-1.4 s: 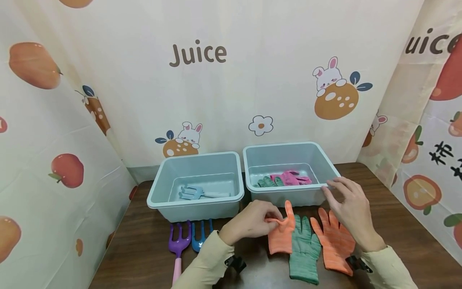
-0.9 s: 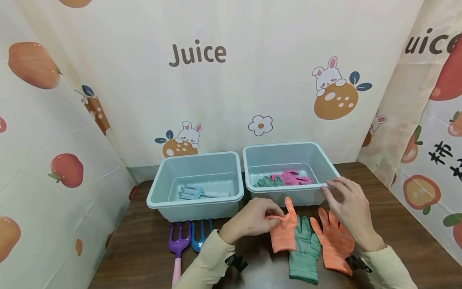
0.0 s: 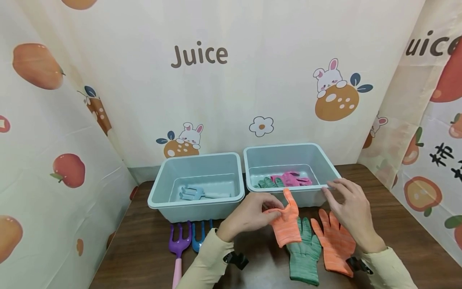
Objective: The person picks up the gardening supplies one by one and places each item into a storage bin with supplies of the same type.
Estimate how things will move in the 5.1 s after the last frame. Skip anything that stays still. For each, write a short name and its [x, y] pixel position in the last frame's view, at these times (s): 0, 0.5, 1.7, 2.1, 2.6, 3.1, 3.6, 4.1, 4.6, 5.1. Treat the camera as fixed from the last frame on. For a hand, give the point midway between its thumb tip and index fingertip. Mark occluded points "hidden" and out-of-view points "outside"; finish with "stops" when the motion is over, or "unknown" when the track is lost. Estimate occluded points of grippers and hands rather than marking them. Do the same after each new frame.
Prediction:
orange gardening glove: [286, 222] [287, 216] [289, 195] [286, 188] [282, 177] [286, 173] [285, 172] [285, 169] [282, 168] [272, 184]
left hand: [285, 213] [285, 208] [281, 188] [278, 181] [275, 171] [278, 168] [278, 165] [277, 161] [275, 161] [277, 167]

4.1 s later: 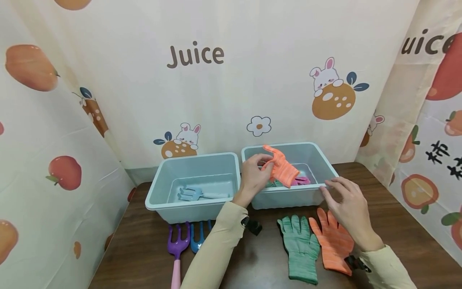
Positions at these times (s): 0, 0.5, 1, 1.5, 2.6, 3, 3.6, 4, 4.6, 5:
orange gardening glove: [282, 169] [279, 167] [268, 184] stops
left hand: [274, 161] [273, 161] [275, 166] [274, 172] [280, 186] [283, 192] [289, 205] [291, 212] [295, 222] [299, 229]

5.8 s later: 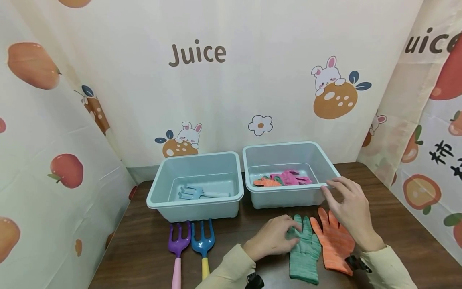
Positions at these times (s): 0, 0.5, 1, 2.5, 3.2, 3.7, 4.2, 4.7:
green gardening glove: [304, 250] [304, 250] [306, 253] [309, 242] [306, 234] [306, 232] [305, 229] [305, 223]
left hand: [303, 239] [302, 246] [303, 249] [306, 235] [303, 228] [303, 225] [300, 222] [300, 216]

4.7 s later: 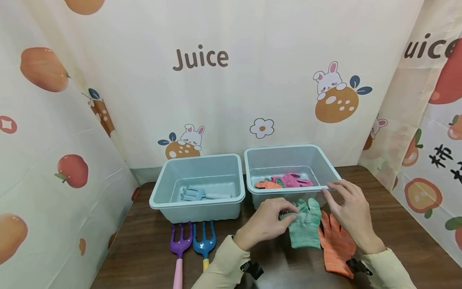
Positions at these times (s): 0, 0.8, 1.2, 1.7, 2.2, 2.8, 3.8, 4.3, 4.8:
green gardening glove: [305, 224] [305, 217] [304, 212] [304, 204] [302, 196] [299, 189] [289, 176] [284, 173] [279, 170]
left hand: [300, 217] [299, 210] [298, 206] [296, 199] [293, 192] [290, 185] [281, 171] [277, 168] [272, 162]

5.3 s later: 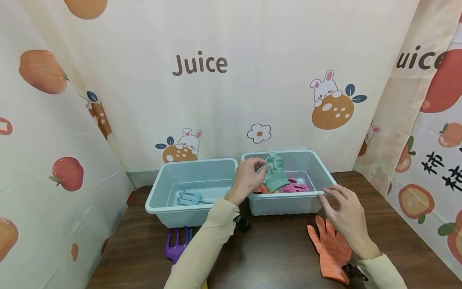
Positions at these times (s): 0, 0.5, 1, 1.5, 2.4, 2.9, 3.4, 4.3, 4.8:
green gardening glove: [274, 173] [273, 174] [273, 176] [274, 177] [270, 188] stops
left hand: [268, 166] [267, 167] [268, 169] [269, 171] [272, 176] [276, 181] [279, 185] [284, 190] [291, 202]

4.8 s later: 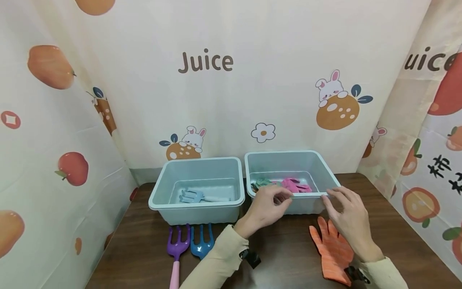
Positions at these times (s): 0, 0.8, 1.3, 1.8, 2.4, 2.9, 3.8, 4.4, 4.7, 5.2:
orange gardening glove: [334, 251] [334, 251] [334, 251] [334, 251] [336, 253] [337, 254] [336, 261] [334, 260] [330, 256] [324, 251]
left hand: [294, 202] [315, 236] [323, 247] [330, 256] [335, 264] [336, 266] [335, 277] [332, 266] [330, 258] [326, 248]

